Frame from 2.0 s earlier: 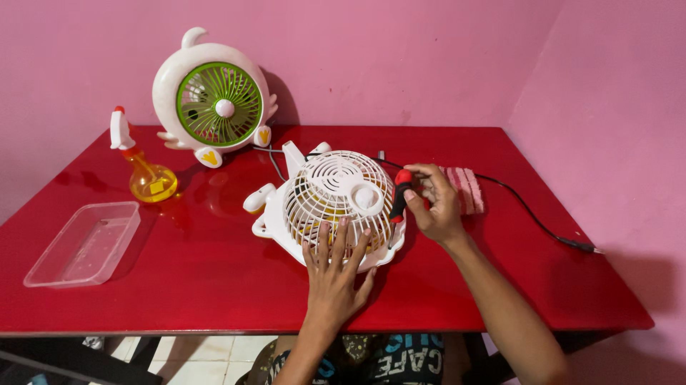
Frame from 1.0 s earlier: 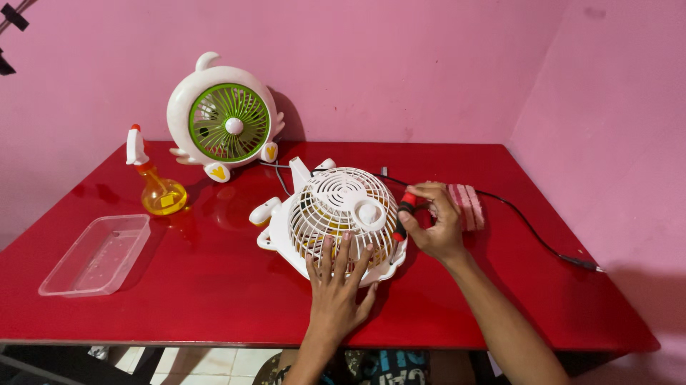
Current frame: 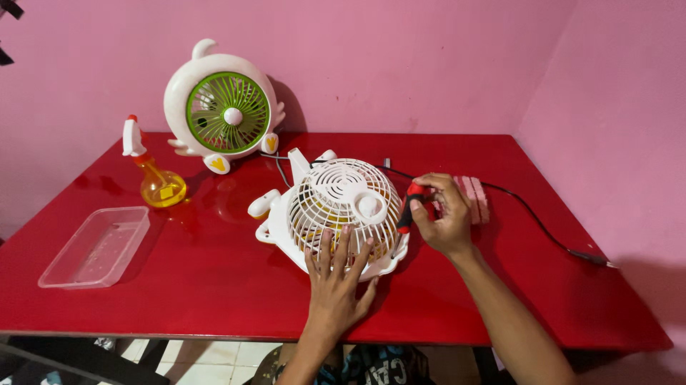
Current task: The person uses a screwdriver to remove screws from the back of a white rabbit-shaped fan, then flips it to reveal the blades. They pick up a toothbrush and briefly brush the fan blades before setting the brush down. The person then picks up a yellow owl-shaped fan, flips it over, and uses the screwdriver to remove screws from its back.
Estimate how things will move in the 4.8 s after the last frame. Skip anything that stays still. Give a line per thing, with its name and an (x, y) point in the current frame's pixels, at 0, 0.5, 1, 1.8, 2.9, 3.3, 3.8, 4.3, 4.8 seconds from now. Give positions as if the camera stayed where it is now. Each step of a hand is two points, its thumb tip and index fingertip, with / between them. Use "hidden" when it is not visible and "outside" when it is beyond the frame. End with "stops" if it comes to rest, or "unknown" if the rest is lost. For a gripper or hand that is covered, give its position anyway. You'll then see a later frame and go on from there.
right hand: (413, 199)/(420, 180) (413, 199)/(418, 180) (411, 201)/(422, 177) (405, 204)/(421, 181) (396, 204)/(422, 180) (409, 201)/(417, 175) stops

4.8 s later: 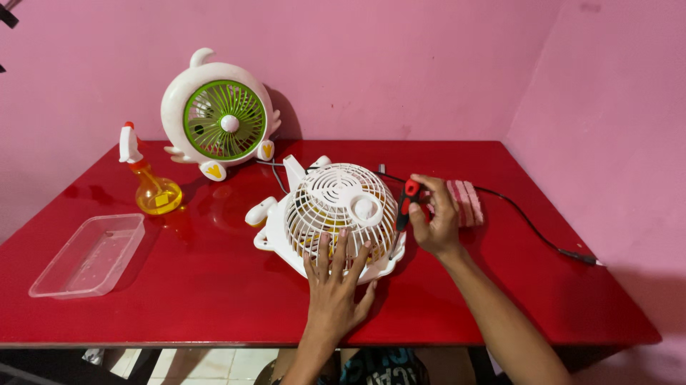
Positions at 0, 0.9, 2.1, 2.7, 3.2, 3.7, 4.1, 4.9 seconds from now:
right hand: (411, 202)/(416, 177) (418, 202)/(412, 177) (406, 200)/(414, 179) (421, 202)/(419, 176) (405, 201)/(424, 183) (409, 198)/(422, 178) (404, 201)/(425, 177) (395, 208)/(414, 176)

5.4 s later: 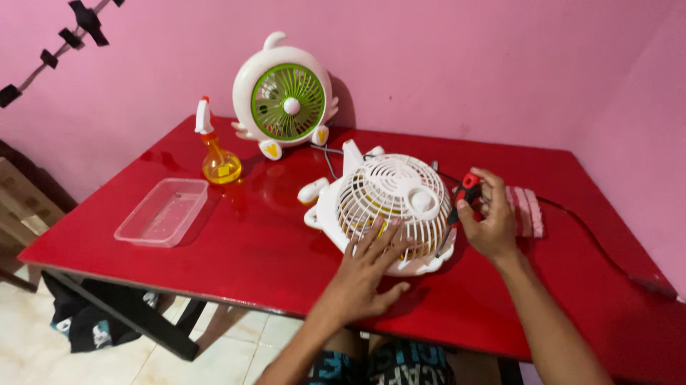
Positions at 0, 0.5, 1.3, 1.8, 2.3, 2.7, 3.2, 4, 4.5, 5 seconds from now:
red and black screwdriver: (460, 201) (458, 207) (477, 198) (508, 196) (480, 211) (467, 215) (472, 218) (463, 220) stops
left hand: (402, 288)/(410, 241) (337, 266)/(361, 202) (387, 276)/(378, 202) (399, 282)/(405, 229) (417, 278)/(419, 230) (421, 275)/(418, 229) (421, 276)/(416, 228) (421, 278)/(419, 230) stops
right hand: (462, 202)/(476, 171) (461, 204)/(471, 173) (485, 195)/(507, 166) (514, 193)/(552, 173) (481, 204)/(502, 179) (465, 208)/(490, 186) (472, 209)/(493, 190) (462, 208)/(476, 193) (460, 206)/(476, 192) (467, 211)/(486, 197)

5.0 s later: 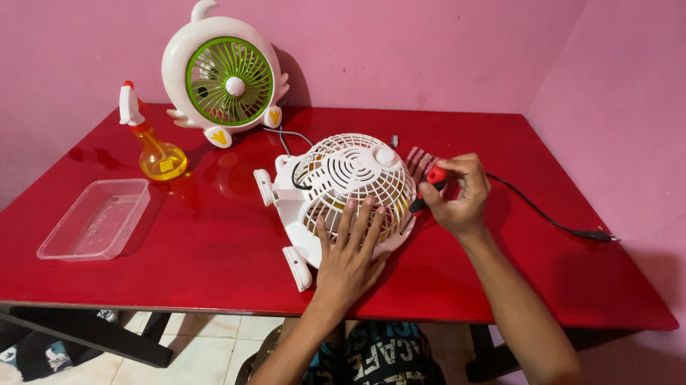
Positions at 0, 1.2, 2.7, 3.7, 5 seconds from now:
right hand: (425, 182)/(442, 166) (420, 178)/(439, 159) (429, 173)/(448, 159) (419, 178)/(451, 160) (433, 169)/(451, 157)

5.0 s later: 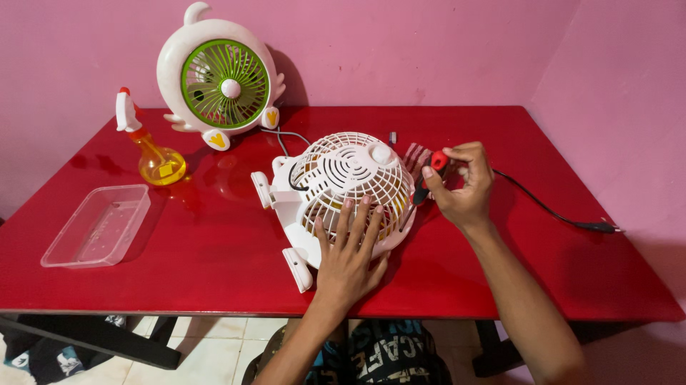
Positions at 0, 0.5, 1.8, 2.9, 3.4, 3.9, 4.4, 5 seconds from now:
red and black screwdriver: (424, 185) (423, 183) (422, 182) (427, 183) (427, 182) (454, 174) (411, 202) (417, 200)
left hand: (383, 258)/(378, 210) (384, 259)/(379, 210) (384, 260)/(378, 211) (367, 270)/(368, 215) (320, 260)/(324, 204) (340, 260)/(329, 207) (366, 266)/(354, 215) (371, 268)/(356, 216)
right hand: (429, 167)/(448, 154) (435, 170)/(443, 153) (426, 168)/(436, 145) (433, 174)/(438, 145) (438, 173)/(438, 143) (469, 166)/(485, 138) (418, 194)/(425, 163) (424, 191)/(430, 162)

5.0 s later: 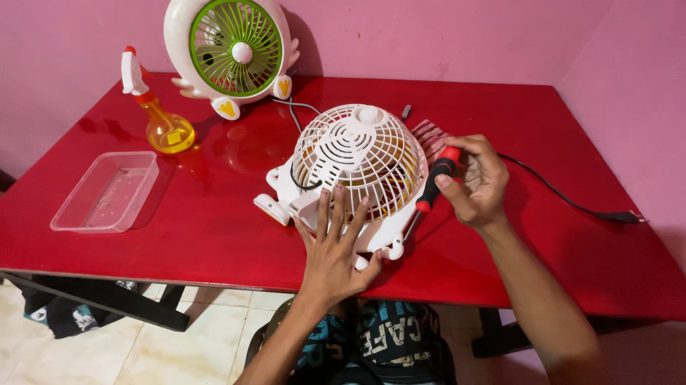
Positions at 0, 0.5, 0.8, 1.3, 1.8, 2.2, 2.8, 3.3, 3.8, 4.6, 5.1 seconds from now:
red and black screwdriver: (433, 186) (432, 185) (431, 181) (419, 212) (422, 209) (419, 207) (427, 206) stops
right hand: (442, 176)/(451, 144) (441, 174)/(451, 142) (438, 170)/(446, 140) (410, 211)/(430, 179) (433, 205)/(439, 181) (417, 202)/(443, 175) (436, 205)/(450, 176) (443, 193)/(447, 180) (424, 208)/(442, 178) (433, 201)/(453, 181) (422, 204)/(452, 181)

